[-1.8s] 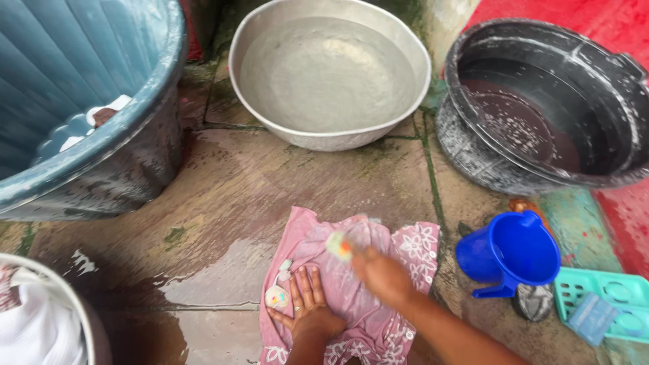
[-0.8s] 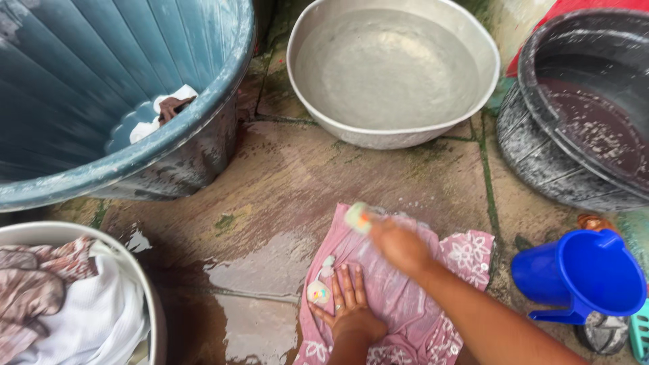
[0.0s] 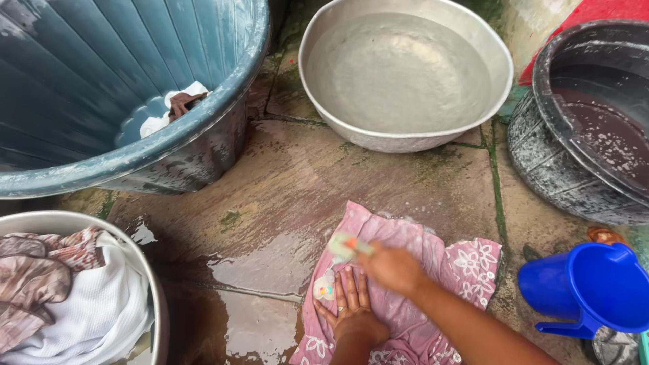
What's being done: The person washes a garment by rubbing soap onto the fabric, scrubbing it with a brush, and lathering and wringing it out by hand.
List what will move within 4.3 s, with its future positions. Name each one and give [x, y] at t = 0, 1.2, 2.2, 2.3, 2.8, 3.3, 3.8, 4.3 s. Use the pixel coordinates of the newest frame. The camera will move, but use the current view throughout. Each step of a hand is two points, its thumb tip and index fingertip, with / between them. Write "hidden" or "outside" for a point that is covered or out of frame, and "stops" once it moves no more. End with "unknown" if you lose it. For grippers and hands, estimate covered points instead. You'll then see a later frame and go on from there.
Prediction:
pale green scrub brush: [354, 246] [408, 224] [429, 243] [422, 241] [406, 272] [440, 242] [409, 260] [443, 247]
left hand: [381, 329]/[355, 275] [378, 332]/[355, 271] [376, 326]/[354, 266] [378, 326]/[356, 266] [377, 328]/[354, 266] [381, 326]/[357, 265] [375, 321]/[356, 261] [381, 328]/[357, 267]
right hand: [362, 249]/[362, 241] [402, 240]/[404, 241] [424, 255]/[422, 236] [421, 257]/[421, 238] [416, 280]/[411, 256] [430, 261]/[431, 252] [412, 273]/[412, 257] [437, 265]/[442, 244]

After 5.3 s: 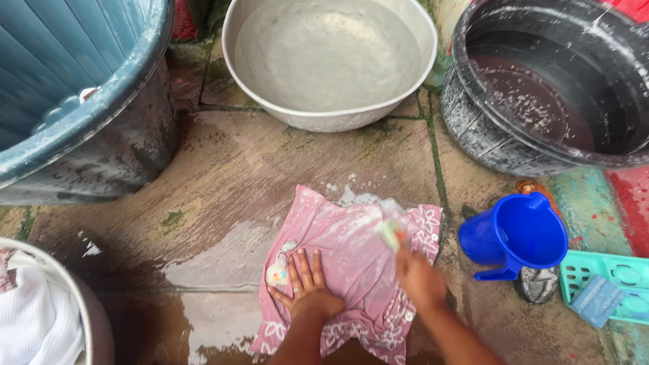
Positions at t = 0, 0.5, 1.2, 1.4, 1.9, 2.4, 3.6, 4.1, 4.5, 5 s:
pale green scrub brush: [396, 241] [383, 245] [394, 267] [391, 268] [389, 268] [387, 269] [384, 266] [377, 262] [391, 249] [358, 270]
right hand: [394, 257]/[392, 240] [387, 262]/[387, 243] [404, 258]/[396, 278] [402, 263]/[398, 287] [399, 263]/[398, 292] [399, 263]/[396, 293] [382, 257]/[371, 256] [372, 273]/[381, 241] [381, 262]/[394, 232] [377, 283]/[375, 257]

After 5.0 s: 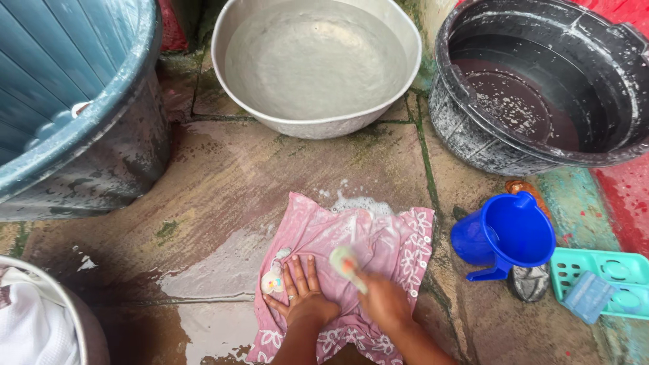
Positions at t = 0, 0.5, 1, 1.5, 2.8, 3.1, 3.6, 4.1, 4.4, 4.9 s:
pink floral garment: [343, 277] [343, 277] [343, 277] [343, 277] [343, 277] [343, 277] [366, 297] [342, 313] [336, 277] [374, 280]
pale green scrub brush: [350, 270] [360, 260] [353, 285] [382, 275] [455, 307] [464, 316] stops
left hand: [331, 308]/[306, 254] [331, 305]/[304, 251] [331, 308]/[304, 253] [331, 309]/[303, 255] [323, 308]/[298, 252] [309, 293]/[306, 262] [332, 318]/[347, 313] [300, 291]/[307, 291] [347, 275]/[329, 280] [361, 269]/[366, 287]
right hand: [370, 283]/[368, 257] [373, 284]/[367, 255] [362, 310]/[353, 274] [386, 300]/[391, 275] [430, 322]/[461, 319] [412, 322]/[434, 308] [391, 289]/[396, 288] [382, 289]/[366, 292] [360, 286]/[355, 283] [379, 284]/[372, 278]

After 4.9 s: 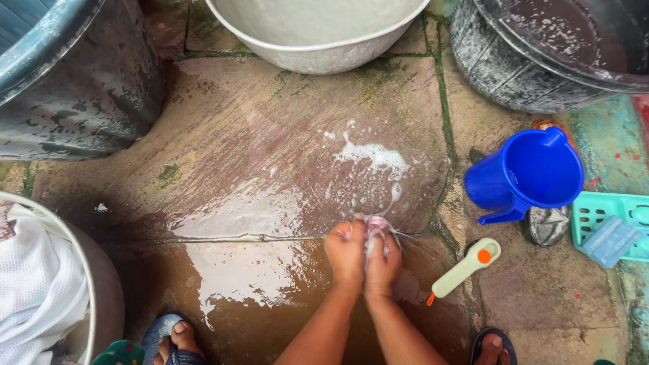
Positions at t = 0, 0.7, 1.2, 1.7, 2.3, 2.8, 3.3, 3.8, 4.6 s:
pink floral garment: [371, 233] [353, 228] [352, 218] [351, 224] [356, 232] [353, 212] [354, 239] stops
left hand: [358, 221]/[362, 239] [342, 227]/[339, 217] [339, 220]/[338, 214] [353, 203]/[348, 198] [353, 220]/[345, 215] [355, 195]/[347, 192] [349, 227]/[342, 225] stops
right hand: [377, 237]/[370, 232] [363, 228]/[364, 223] [360, 215]/[361, 208] [364, 219]/[361, 208] [362, 225]/[368, 216] [369, 203]/[372, 190] [360, 234]/[368, 223] stops

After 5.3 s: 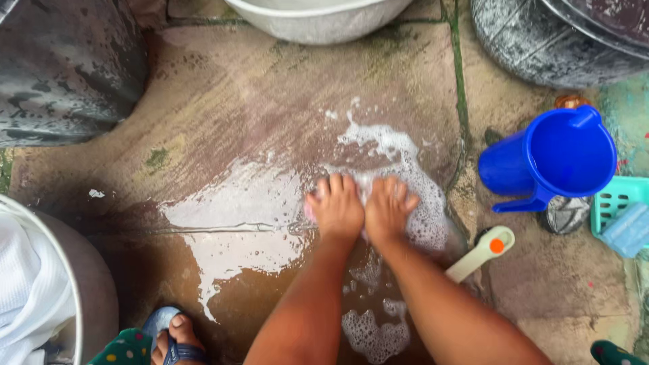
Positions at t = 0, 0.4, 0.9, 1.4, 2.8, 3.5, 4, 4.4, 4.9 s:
pink floral garment: [360, 203] [358, 215] [360, 197] [358, 195] outside hidden outside outside [471, 107]
left hand: [354, 192]/[346, 181] [354, 202]/[345, 198] [354, 184]/[346, 175] [357, 185]/[349, 178] outside unknown
right hand: [369, 195]/[378, 186] [372, 209]/[375, 200] [375, 191]/[376, 185] [372, 186]/[376, 179] outside unknown

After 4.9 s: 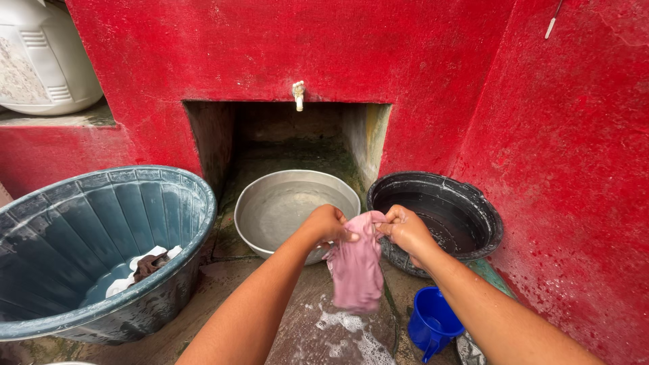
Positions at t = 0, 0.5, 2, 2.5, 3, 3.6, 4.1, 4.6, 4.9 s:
pink floral garment: [357, 262] [344, 262] [367, 279] [352, 295] [356, 259] [340, 296] [330, 264] [336, 290] [353, 283]
left hand: [354, 239]/[343, 232] [333, 205]/[334, 207] [352, 234]/[363, 214] [355, 231]/[356, 223] [366, 220]/[366, 221] [358, 231]/[363, 231] [351, 216]/[357, 224] [347, 221]/[351, 222] [337, 264]/[343, 258]
right hand: [377, 226]/[383, 224] [376, 230]/[380, 231] [375, 226]/[368, 211] [376, 216]/[374, 210] [371, 225]/[350, 236] [389, 222]/[384, 232] [364, 243]/[365, 242] [381, 214]/[386, 217] [388, 205]/[383, 192]

